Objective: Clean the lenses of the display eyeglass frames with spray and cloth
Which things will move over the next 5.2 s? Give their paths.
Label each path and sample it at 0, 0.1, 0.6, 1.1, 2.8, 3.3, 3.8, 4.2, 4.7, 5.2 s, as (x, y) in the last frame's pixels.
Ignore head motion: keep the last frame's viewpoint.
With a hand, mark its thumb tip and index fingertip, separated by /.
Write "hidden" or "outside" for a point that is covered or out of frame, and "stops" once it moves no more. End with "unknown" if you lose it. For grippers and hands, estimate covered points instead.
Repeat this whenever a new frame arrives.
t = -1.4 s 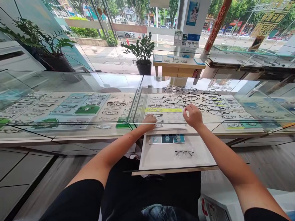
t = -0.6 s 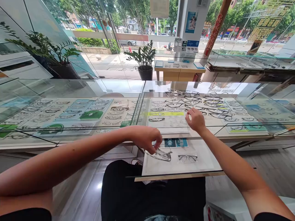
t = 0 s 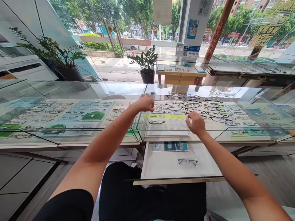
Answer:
black-rimmed eyeglasses: (157, 122) (157, 122) (157, 122) (157, 122) hidden (167, 137) (172, 151) (162, 103) (157, 102) (156, 104)
left hand: (153, 110)/(152, 110) (153, 112)/(152, 111) (155, 113)/(153, 111) (166, 149)/(163, 150) unknown

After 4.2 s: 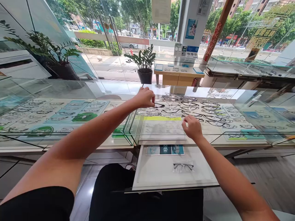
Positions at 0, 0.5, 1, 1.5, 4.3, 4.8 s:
black-rimmed eyeglasses: (158, 105) (153, 104) (152, 105) (152, 104) (148, 106) (148, 106)
left hand: (154, 105)/(152, 104) (150, 104)/(149, 103) (149, 105)/(147, 105) (148, 104)/(148, 104) (129, 107)/(130, 104) (130, 106)/(130, 104)

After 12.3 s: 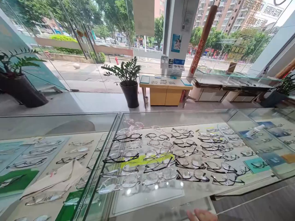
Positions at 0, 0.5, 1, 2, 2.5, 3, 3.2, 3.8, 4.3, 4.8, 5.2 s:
thin dark-rimmed eyeglasses: (228, 181) (228, 181) (228, 181) (228, 181) (228, 181) (228, 181) (228, 181) (228, 181) (225, 173) (216, 166) (151, 164)

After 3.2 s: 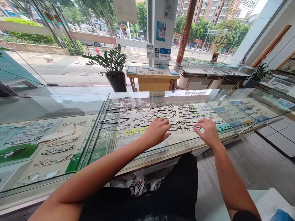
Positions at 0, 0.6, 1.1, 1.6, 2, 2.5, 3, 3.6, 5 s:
thin dark-rimmed eyeglasses: (195, 129) (195, 129) (190, 124) (167, 98) (130, 108) (132, 107) (137, 110) (139, 106) (143, 99)
left hand: (170, 134)/(168, 129) (173, 133)/(171, 132) (173, 131)/(171, 131) (153, 105)/(152, 110) (134, 110)/(135, 112) (138, 112)/(135, 112) (126, 104)/(125, 104) (136, 112)/(139, 110) (143, 117)/(144, 120)
right hand: (194, 127)/(193, 127) (193, 125)/(192, 126) (193, 122)/(194, 124) (169, 96)/(170, 96) (137, 110)/(134, 111) (138, 109)/(139, 112) (144, 109)/(146, 112) (145, 104)/(145, 107) (148, 99)/(148, 101)

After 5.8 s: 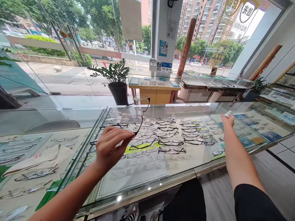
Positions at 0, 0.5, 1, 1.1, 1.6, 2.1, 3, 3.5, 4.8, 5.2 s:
thin dark-rimmed eyeglasses: (141, 115) (137, 114) (132, 109) (132, 108) (146, 119) (142, 116) (161, 87) (145, 93) (132, 103) (136, 99)
small white spray bottle: (228, 115) (206, 115) (184, 105) (168, 110) (116, 124) (106, 122) (92, 110) hidden (86, 105) (104, 117)
left hand: (134, 135)/(134, 137) (129, 132)/(130, 134) (125, 128)/(124, 129) (124, 128)/(124, 127) (134, 131)/(135, 129) (131, 129)/(131, 128) (118, 116)/(108, 108) (73, 66)/(104, 103) (116, 89)/(115, 112) (128, 100)/(122, 121)
right hand: (222, 114)/(228, 114) (206, 115)/(207, 114) (181, 106)/(182, 108) (169, 110)/(169, 112) (129, 127)/(130, 120) (135, 127)/(134, 113) (159, 79)/(157, 82) (141, 89)/(139, 95) (127, 101)/(128, 106) (132, 94)/(131, 101)

